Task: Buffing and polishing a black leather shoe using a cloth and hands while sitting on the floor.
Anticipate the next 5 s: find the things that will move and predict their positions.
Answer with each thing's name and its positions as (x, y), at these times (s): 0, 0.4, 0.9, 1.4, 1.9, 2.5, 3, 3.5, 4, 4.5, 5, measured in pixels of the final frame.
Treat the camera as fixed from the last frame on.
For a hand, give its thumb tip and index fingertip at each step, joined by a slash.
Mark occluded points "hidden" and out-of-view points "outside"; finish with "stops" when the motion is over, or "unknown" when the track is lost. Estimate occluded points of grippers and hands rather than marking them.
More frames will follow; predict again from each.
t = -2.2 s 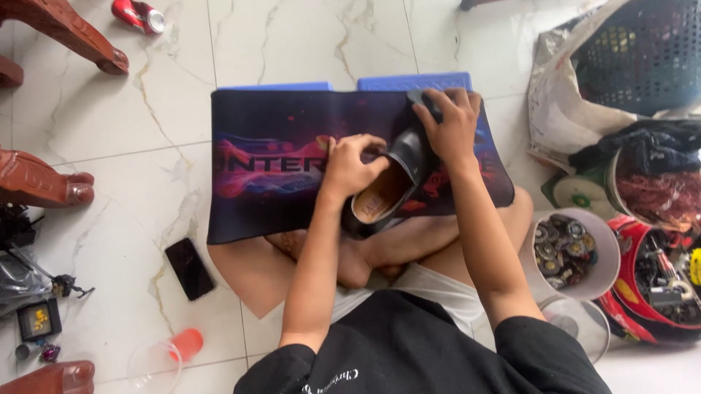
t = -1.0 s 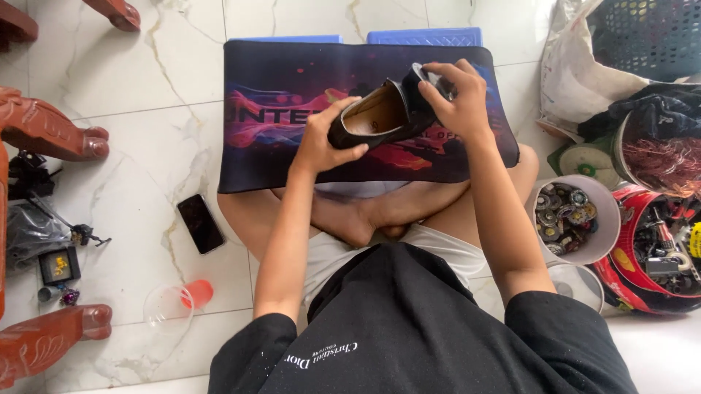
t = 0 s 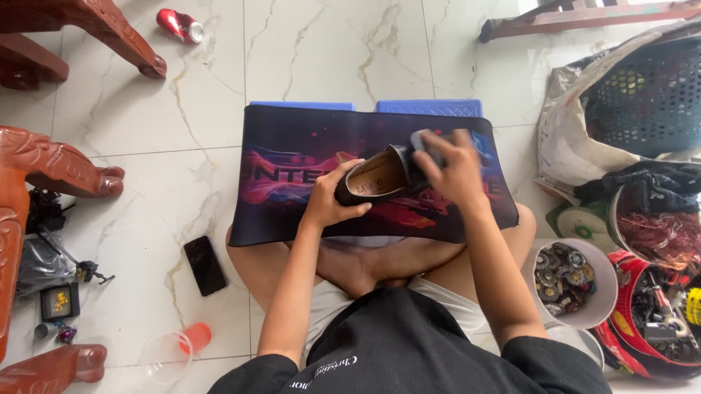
round black polishing pad: (429, 148) (415, 135) (430, 148) (445, 157) (445, 156) (419, 182) (444, 165) (429, 167) (419, 164) (433, 156) (441, 139)
left hand: (371, 208)/(363, 161) (369, 207)/(362, 160) (372, 209)/(363, 164) (370, 211)/(363, 165) (369, 208)/(360, 163) (369, 211)/(361, 165) (367, 208)/(359, 163) (368, 210)/(358, 166) (367, 210)/(358, 165) (366, 207)/(357, 162) (355, 180)/(350, 156)
right hand: (421, 152)/(428, 131) (408, 143)/(407, 127) (423, 160)/(428, 129) (430, 168)/(450, 142) (428, 175)/(446, 145) (410, 190)/(428, 159) (425, 177)/(445, 150) (414, 183)/(426, 153) (409, 182)/(423, 149) (419, 175)/(429, 144) (435, 154)/(443, 122)

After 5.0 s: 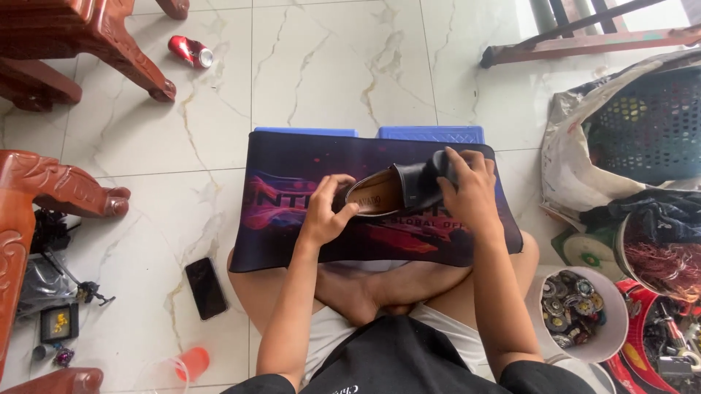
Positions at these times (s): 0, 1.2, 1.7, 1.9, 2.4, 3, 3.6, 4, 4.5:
black leather shoe: (401, 187) (398, 182) (415, 180) (410, 180) (404, 182) (407, 182) (407, 181) (404, 187) (399, 184)
round black polishing pad: (445, 166) (418, 177) (375, 204) (390, 195) (410, 178) (450, 159) (452, 152) (432, 176) (407, 178)
left hand: (359, 206)/(354, 182) (374, 215)/(350, 166) (369, 220)/(353, 169) (371, 219)/(356, 169) (379, 218)/(362, 172) stops
right hand: (439, 181)/(448, 150) (407, 178)/(414, 156) (363, 210)/(358, 192) (374, 200)/(372, 186) (388, 187)/(390, 166) (423, 171)/(431, 145) (433, 161)/(445, 135) (408, 181)/(416, 154) (381, 192)/(384, 168)

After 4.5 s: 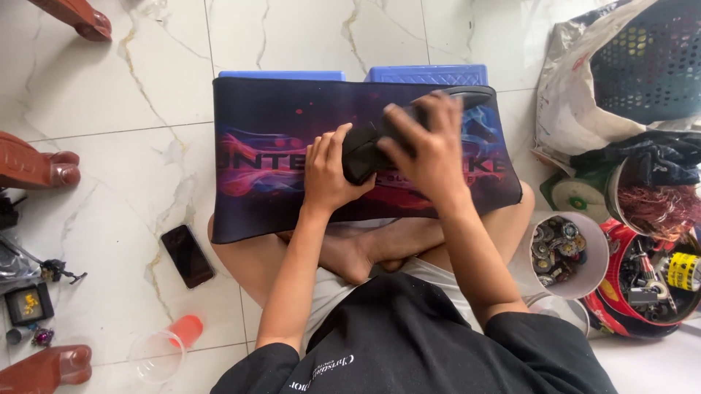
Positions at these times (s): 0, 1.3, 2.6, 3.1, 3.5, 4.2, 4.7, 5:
black leather shoe: (394, 134) (402, 135) (403, 118) (394, 116) (393, 111) (387, 108) stops
round black polishing pad: (405, 128) (430, 134) (475, 88) (442, 103) (459, 84) (426, 109) (449, 82) (415, 102)
left hand: (370, 175)/(351, 124) (376, 180)/(347, 124) (372, 179)/(343, 129) (367, 175)/(338, 129) stops
right hand: (374, 146)/(378, 117) (416, 140)/(441, 102) (447, 95)/(472, 77) (424, 108)/(443, 81) (434, 89)/(456, 65) (414, 110)/(431, 83) (427, 88)/(450, 63) (405, 103)/(423, 68)

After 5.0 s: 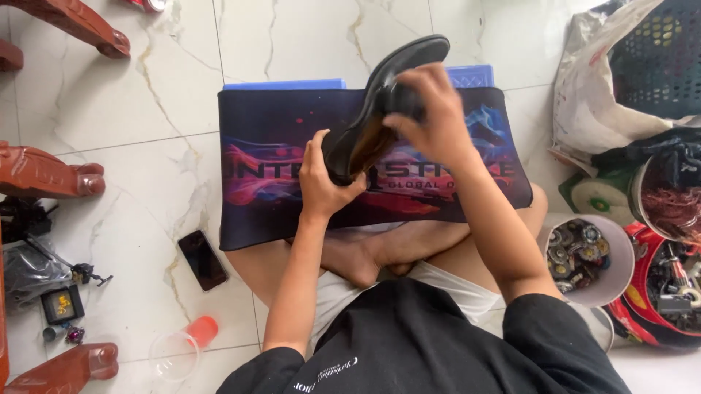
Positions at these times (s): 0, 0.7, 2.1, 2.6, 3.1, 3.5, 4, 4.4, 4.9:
black leather shoe: (378, 104) (381, 97) (371, 99) (371, 98) (373, 95) (367, 150) (332, 158) stops
round black polishing pad: (405, 102) (443, 50) (426, 54) (431, 47) (438, 46) (420, 143) (335, 217) (314, 244) (326, 253)
left hand: (361, 173)/(326, 130) (360, 173)/(326, 131) (354, 172)/(319, 129) (353, 171)/(318, 126) (357, 175)/(323, 125) (308, 126)/(305, 101) (306, 103)/(322, 83) stops
right hand: (396, 103)/(411, 67) (413, 72)/(429, 47) (402, 70)/(415, 39) (402, 60)/(416, 31) (415, 52)/(433, 24) (399, 147)/(411, 112) (327, 235)/(310, 216) (309, 244)/(292, 235) (309, 250)/(295, 244)

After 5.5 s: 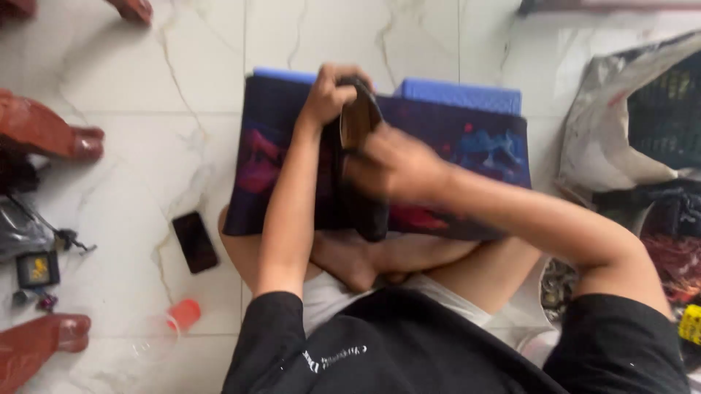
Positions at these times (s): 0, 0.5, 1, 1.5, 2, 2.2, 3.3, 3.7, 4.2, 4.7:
black leather shoe: (359, 159) (359, 173) (358, 168) (352, 171) (355, 171) (355, 171) (377, 165) (398, 183) (404, 140) (398, 140)
round black polishing pad: (364, 166) (365, 157) (344, 167) (369, 181) (371, 183) (368, 182) (441, 215) (479, 163) (404, 172) (390, 167)
left hand: (349, 100)/(371, 92) (347, 107)/(368, 100) (348, 111)/(368, 103) (346, 112)/(366, 105) (347, 115)/(369, 108) (347, 115)/(368, 108) (344, 92)/(349, 85) (366, 179)/(357, 163) (363, 166)/(359, 180) (344, 169)/(350, 196)
right hand: (354, 202)/(345, 197) (346, 187)/(339, 181) (340, 193)/(327, 182) (364, 202)/(354, 185) (372, 204)/(365, 188) (360, 185)/(368, 192) (464, 211)/(452, 199) (487, 157)/(490, 147) (405, 161)/(401, 145) (391, 168)/(384, 153)

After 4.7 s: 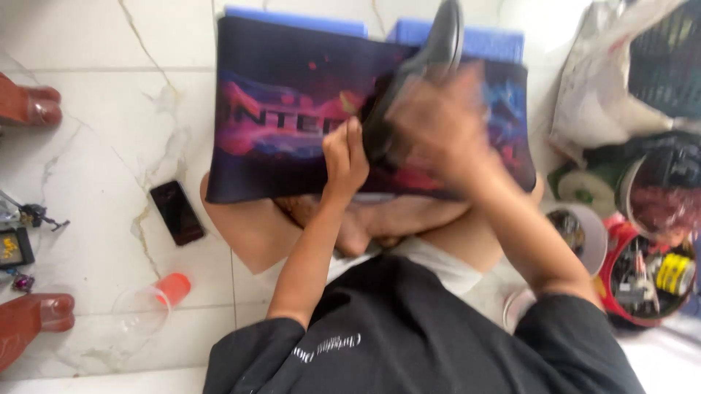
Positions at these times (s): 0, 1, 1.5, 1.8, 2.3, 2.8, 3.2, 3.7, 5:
black leather shoe: (414, 77) (417, 88) (451, 61) (451, 64) (438, 87) (433, 94) (413, 119) (414, 124) (437, 86)
round black polishing pad: (407, 115) (429, 97) hidden hidden hidden hidden hidden hidden hidden
left hand: (348, 119)/(355, 150) (363, 124)/(359, 151) (368, 122)/(369, 142) (374, 125)/(369, 151) (377, 130)/(375, 151) (372, 123)/(367, 160) (370, 125)/(363, 153) (370, 124)/(366, 152) (362, 111)/(355, 149)
right hand: (409, 117)/(400, 97) (393, 125)/(400, 85) (389, 117)/(403, 120) (419, 106)/(423, 105) (432, 123)/(426, 126) (441, 118)/(442, 111) (444, 90)/(458, 92) (439, 74)/(449, 80) (398, 121)/(403, 122)

